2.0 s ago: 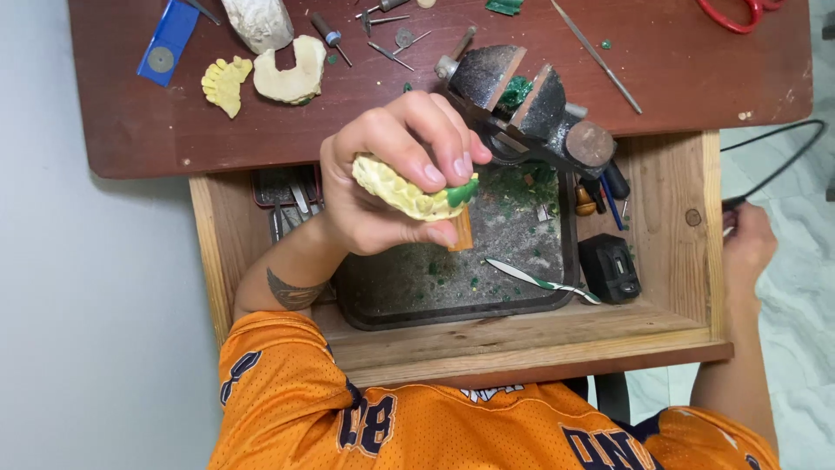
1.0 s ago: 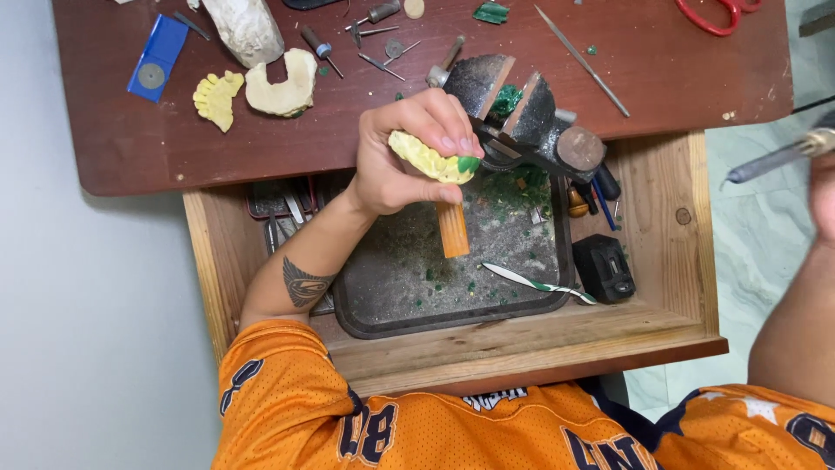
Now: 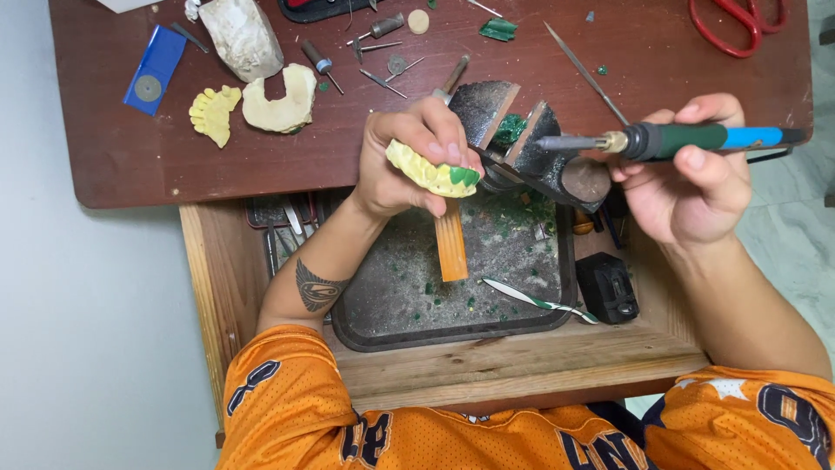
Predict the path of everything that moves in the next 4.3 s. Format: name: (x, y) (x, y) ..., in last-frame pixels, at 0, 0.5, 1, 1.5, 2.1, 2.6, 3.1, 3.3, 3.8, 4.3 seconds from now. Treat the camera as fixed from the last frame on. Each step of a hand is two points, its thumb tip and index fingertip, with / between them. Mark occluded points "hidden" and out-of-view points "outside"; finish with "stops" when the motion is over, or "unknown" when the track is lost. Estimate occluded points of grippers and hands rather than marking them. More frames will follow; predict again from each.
green and blue soldering iron: (665, 141) (677, 146) (674, 146) (675, 147) (677, 147) (652, 200) (635, 197) stops
left hand: (440, 210)/(435, 163) (431, 218)/(427, 147) (440, 213)/(443, 122) (444, 219)/(434, 147) (449, 218)/(437, 149) stops
right hand: (684, 160)/(695, 117) (681, 157)/(705, 127) (679, 154)/(698, 126) (676, 157)/(698, 128) (677, 158)/(700, 128) (638, 227)/(672, 183) (618, 228)/(654, 183) (611, 226)/(650, 183) (615, 228)/(653, 183) (618, 225)/(654, 182)

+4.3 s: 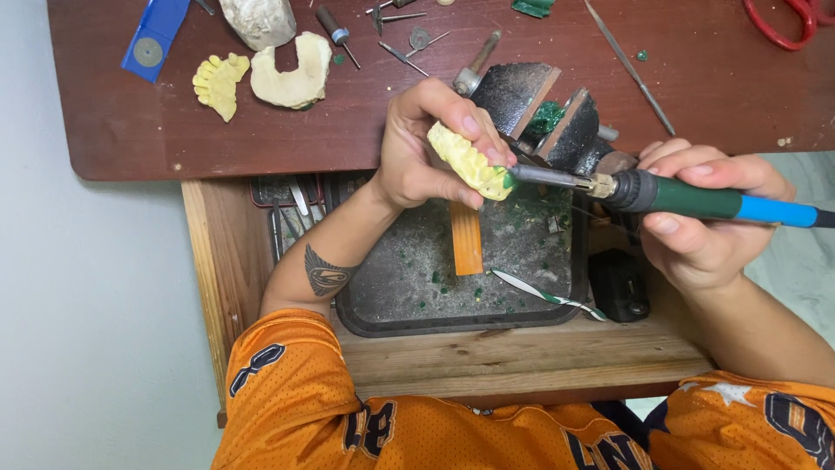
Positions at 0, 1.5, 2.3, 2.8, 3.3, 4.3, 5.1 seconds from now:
yellow dental cast with green wax: (470, 163) (469, 166) (471, 162) (472, 155) (473, 156) (480, 152) (482, 151)
green and blue soldering iron: (671, 195) (673, 192) (719, 165) (709, 155) (708, 153) (675, 187) (673, 181)
left hand: (477, 210)/(464, 134) (477, 214)/(464, 138) (472, 209)/(472, 130) (469, 203)/(471, 107) (471, 205)/(471, 111) (467, 197)/(476, 89) (470, 195)/(477, 90)
right hand: (650, 226)/(696, 183) (654, 222)/(698, 179) (724, 184)/(751, 145) (713, 170)/(746, 138) (710, 167)/(745, 138) (664, 215)/(705, 170) (665, 206)/(699, 162)

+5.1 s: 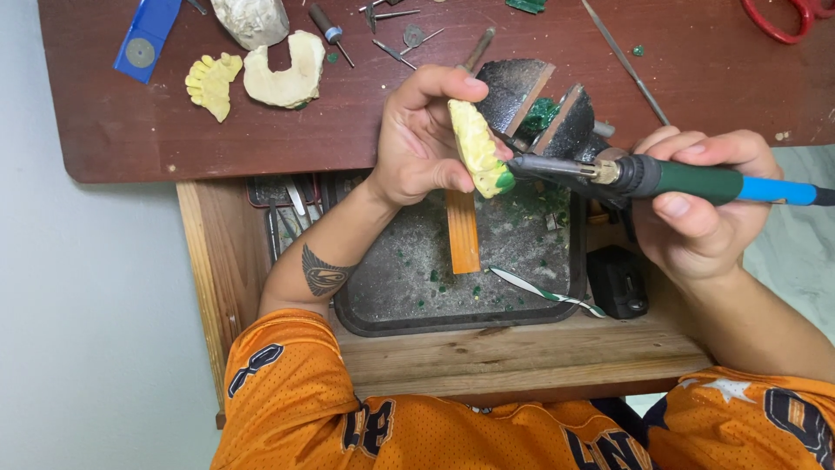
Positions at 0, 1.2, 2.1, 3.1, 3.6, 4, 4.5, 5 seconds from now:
green and blue soldering iron: (671, 179) (669, 180) (690, 180) (709, 152) (711, 157) (675, 192) stops
right hand: (663, 204)/(696, 160) (660, 205)/(692, 163) (681, 202)/(714, 156) (713, 167)/(740, 136) (718, 169)/(743, 140) (662, 215)/(704, 175) stops

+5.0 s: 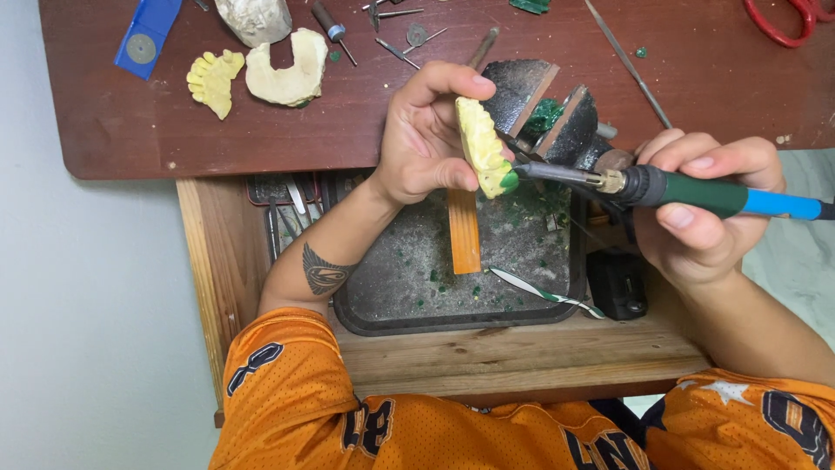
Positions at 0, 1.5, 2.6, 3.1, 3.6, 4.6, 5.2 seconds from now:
green and blue soldering iron: (677, 189) (679, 190) (705, 155) (705, 158) (673, 192) (673, 186) (673, 185)
right hand: (665, 213)/(704, 172) (666, 209)/(705, 170) (711, 167)/(736, 138) (712, 171)/(737, 142) (660, 216)/(698, 176) (660, 208)/(698, 168) (659, 208)/(697, 169)

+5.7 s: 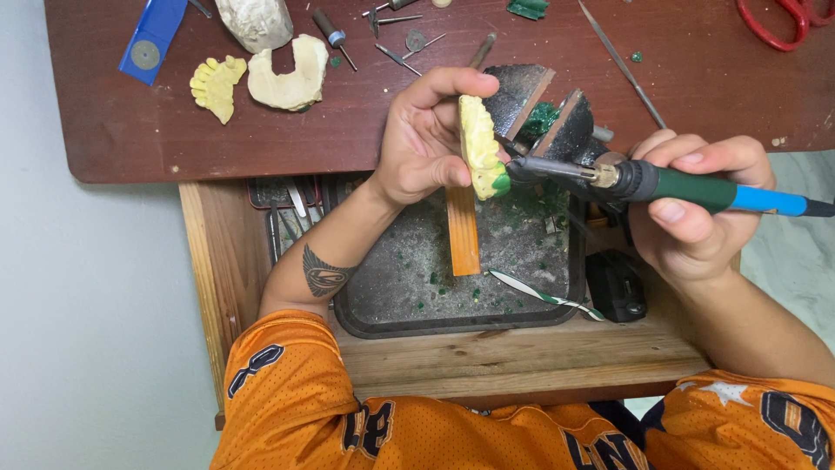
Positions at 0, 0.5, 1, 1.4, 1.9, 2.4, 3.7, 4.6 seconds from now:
green and blue soldering iron: (669, 184) (668, 187) (667, 189) (667, 187) (669, 187) (684, 182) (698, 157) (697, 159)
left hand: (469, 189)/(485, 81) (467, 187)/(482, 82) (469, 187)/(482, 81) (470, 187)/(481, 82) (469, 187)/(483, 80) (470, 187)/(481, 82) (487, 197)/(476, 119) (487, 197)/(471, 119)
right hand: (655, 209)/(691, 169) (657, 210)/(693, 170) (655, 213)/(694, 174) (655, 211)/(694, 172) (656, 211)/(696, 171) (675, 207)/(708, 165) (697, 172)/(730, 142) (698, 173)/(731, 143)

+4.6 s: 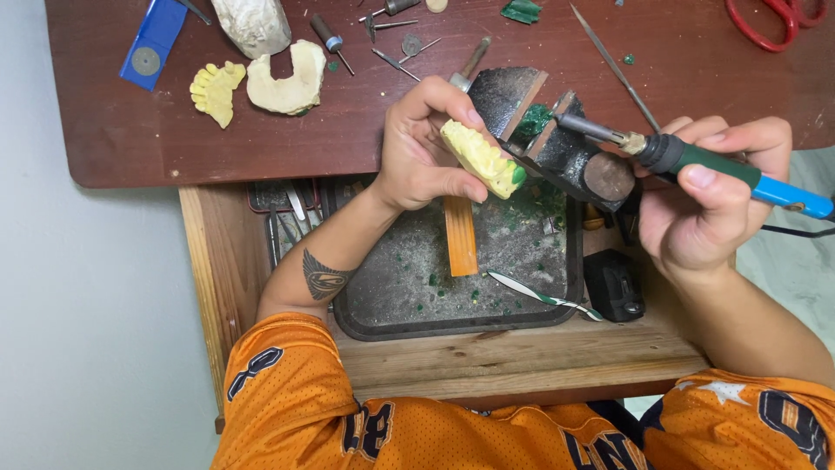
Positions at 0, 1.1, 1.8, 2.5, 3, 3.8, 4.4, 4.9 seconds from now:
green and blue soldering iron: (691, 161) (670, 195) stops
left hand: (485, 199)/(468, 123) (484, 205)/(463, 126) (484, 203)/(466, 125) (486, 200)/(470, 123) (480, 194)/(484, 108) stops
right hand: (692, 174)/(724, 144) (657, 216)/(690, 180) stops

